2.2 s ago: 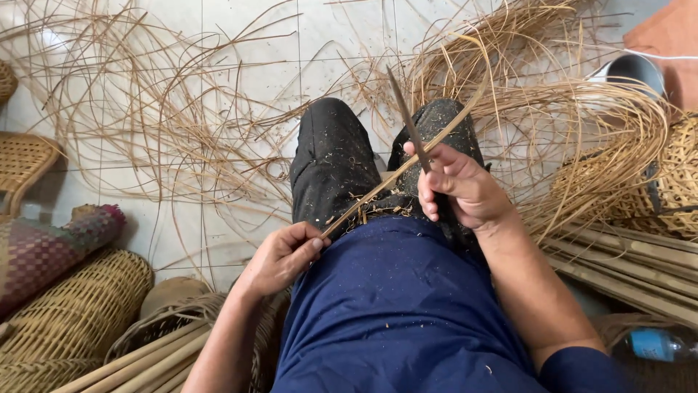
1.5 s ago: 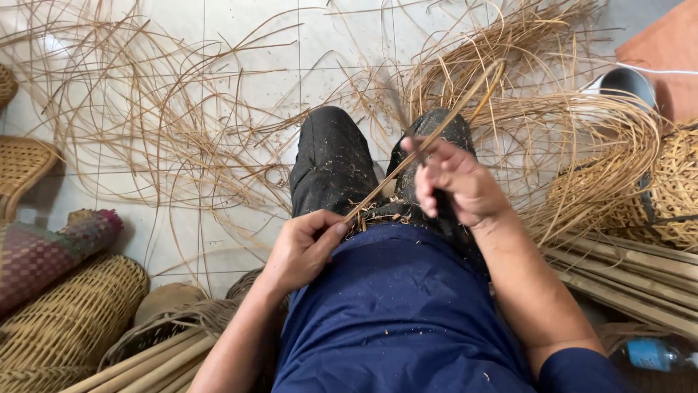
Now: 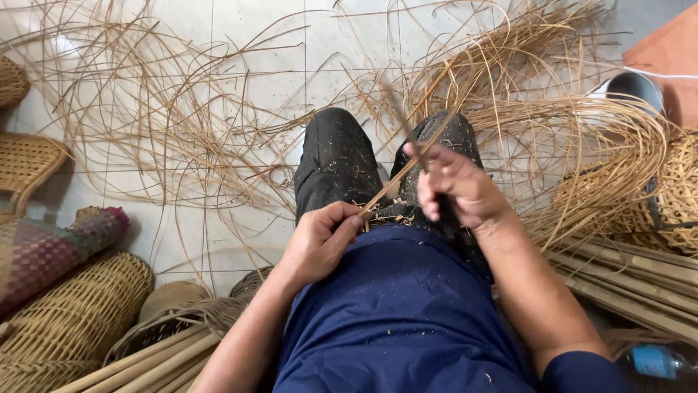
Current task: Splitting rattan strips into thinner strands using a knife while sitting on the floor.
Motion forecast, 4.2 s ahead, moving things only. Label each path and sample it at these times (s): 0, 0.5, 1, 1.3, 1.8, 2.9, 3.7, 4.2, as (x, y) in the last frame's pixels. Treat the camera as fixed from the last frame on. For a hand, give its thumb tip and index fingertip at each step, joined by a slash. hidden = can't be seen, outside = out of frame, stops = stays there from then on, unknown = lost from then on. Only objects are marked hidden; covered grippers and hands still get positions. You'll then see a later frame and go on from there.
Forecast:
knife with dark handle: (419, 156) (500, 117) (419, 160) (446, 150) (465, 121) (385, 202) (464, 121) (421, 180)
long rattan strip: (404, 171) (427, 194) (403, 185) (411, 174) (417, 168) (402, 170) (406, 177) (403, 179)
left hand: (358, 221)/(368, 223) (337, 246)/(348, 247) (340, 203)/(339, 177) (339, 220)/(356, 215) (346, 215)/(350, 221) (359, 220)/(361, 222) (342, 243)/(345, 242) (346, 239)/(349, 240)
right hand: (424, 185)/(406, 157) (495, 124)/(483, 96) (430, 187)/(415, 162) (451, 169)/(433, 146) (470, 147)/(452, 127) (403, 219)/(381, 193) (464, 149)/(448, 120) (431, 184)/(408, 155)

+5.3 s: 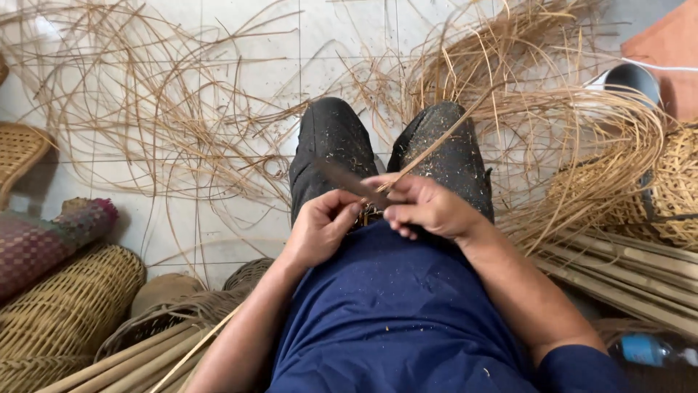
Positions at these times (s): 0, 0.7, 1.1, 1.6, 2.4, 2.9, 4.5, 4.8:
knife with dark handle: (373, 195) (381, 186) (399, 187) (373, 207) (370, 198) (367, 201) hidden (370, 205)
long rattan strip: (401, 174) (403, 164) (394, 153) (407, 173) (398, 174) (398, 171) (368, 152) (366, 165)
left hand: (360, 210)/(363, 212) (357, 220)/(363, 220) (346, 211)/(353, 211) (363, 212)/(370, 214) (368, 211)/(368, 216) (369, 211)/(374, 214) (324, 213)/(332, 205) (337, 207)/(345, 197)
right hand: (391, 208)/(373, 180) (406, 198)/(392, 169) (424, 210)/(404, 174) (389, 223)/(370, 186) (384, 217)/(370, 187) (379, 223)/(392, 181) unknown

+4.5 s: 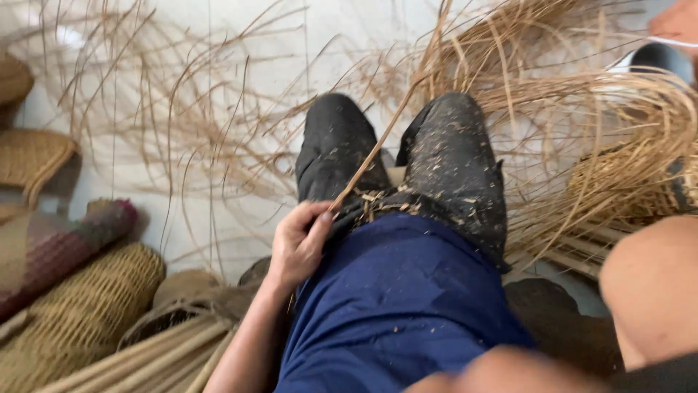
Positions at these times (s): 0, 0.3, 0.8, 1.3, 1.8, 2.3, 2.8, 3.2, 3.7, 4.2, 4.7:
knife with dark handle: hidden (376, 207) (430, 147) (387, 192) (373, 193) (369, 201) (367, 198) (379, 208) (433, 137) (438, 128) (435, 141)
long rattan strip: (374, 153) (372, 166) (391, 170) (407, 166) (399, 169) (399, 176) (398, 178) (382, 179) stops
left hand: (330, 214)/(338, 206) (343, 208)/(352, 198) (349, 211)/(352, 226) (363, 216)/(368, 230) (360, 207)/(370, 219) (364, 212)/(374, 227) (370, 204)/(366, 229) (357, 206)/(358, 220) (344, 225)/(354, 222) (349, 222)/(361, 229) (353, 221)/(365, 227)

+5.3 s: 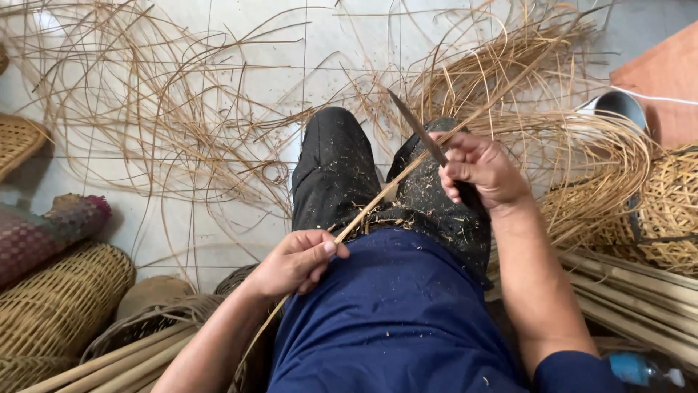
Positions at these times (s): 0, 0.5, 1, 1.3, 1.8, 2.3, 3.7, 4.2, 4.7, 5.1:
knife with dark handle: (436, 153) (386, 189) (382, 191) (375, 191) (389, 186) (373, 190) (390, 201) (484, 114) (483, 127) (386, 190)
long rattan strip: (393, 183) (401, 171) (405, 174) (404, 174) (405, 164) (405, 158) (393, 162) (412, 145) (421, 154) (408, 157)
left hand: (332, 242)/(343, 250) (367, 211)/(374, 187) (378, 204)/(385, 208) (387, 198)/(387, 205) (366, 196)/(373, 198) (363, 199)/(368, 206) (355, 208)/(362, 213) (334, 236)/(342, 240) (338, 234)/(344, 236) (365, 212)/(371, 211)
right hand: (445, 165)/(438, 140) (398, 204)/(389, 191) (392, 207)/(381, 178) (388, 209)/(377, 183) (392, 203)/(405, 171) (383, 207)/(378, 170) (391, 198)/(374, 168) (479, 134)/(470, 104) (466, 139)/(458, 111) (396, 210)/(391, 180)

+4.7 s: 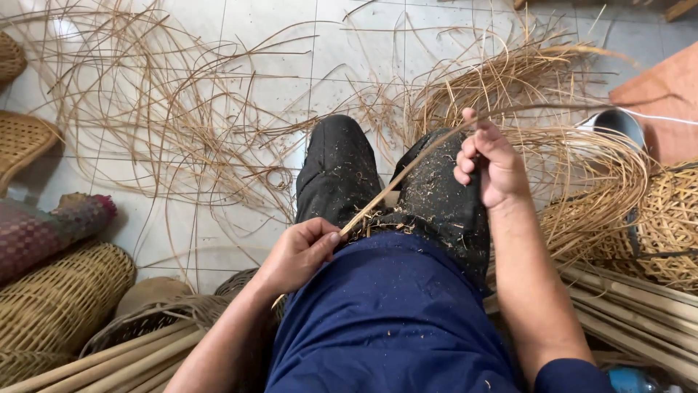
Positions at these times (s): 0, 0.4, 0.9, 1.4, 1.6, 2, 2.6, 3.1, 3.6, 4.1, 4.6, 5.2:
knife with dark handle: (480, 131) (386, 192) (375, 212) (370, 211) (369, 204) (372, 202) (368, 207) (537, 118) (429, 150) (454, 140) (419, 166) (434, 198)
long rattan strip: (420, 157) (407, 160) (406, 161) (398, 157) (400, 157) (398, 164) (395, 164) (402, 165) (407, 174) (411, 177) (407, 179) (436, 182)
left hand: (338, 236)/(345, 237) (365, 214)/(370, 213) (371, 218)/(375, 226) (377, 218)/(385, 216) (377, 213)/(386, 210) (372, 209)/(379, 219) (372, 216)/(381, 210) (345, 226)/(354, 215) (352, 223)/(361, 221) (351, 233)/(357, 236) (360, 225)/(364, 230) (340, 179)/(349, 152)
right hand: (464, 142)/(456, 115) (396, 212)/(390, 183) (391, 225)/(379, 191) (385, 225)/(373, 188) (384, 224)/(376, 183) (384, 221)/(391, 192) (379, 222)/(372, 192) (531, 115)/(531, 90) (430, 177)/(415, 144) (449, 166)/(438, 134) (424, 186)/(410, 159) (446, 213)/(428, 203)

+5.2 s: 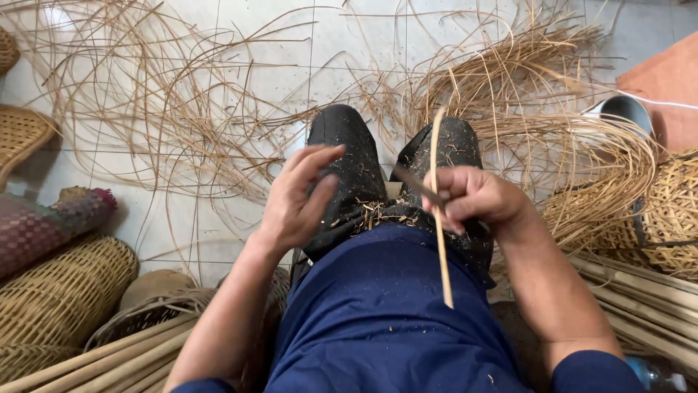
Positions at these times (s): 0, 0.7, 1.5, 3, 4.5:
knife with dark handle: (432, 196) (490, 168) (522, 165) (372, 209) (363, 208)
long rattan strip: (434, 180) (379, 140) (365, 236) (400, 193) (384, 185)
left hand: (335, 179)/(344, 151) (357, 170)/(363, 172) (323, 252)/(338, 252) (385, 224)/(383, 234) (371, 220)/(374, 220)
right hand: (444, 212)/(426, 202) (488, 177)/(475, 161) (506, 167)/(502, 136) (388, 231)/(376, 194) (374, 231)/(381, 197)

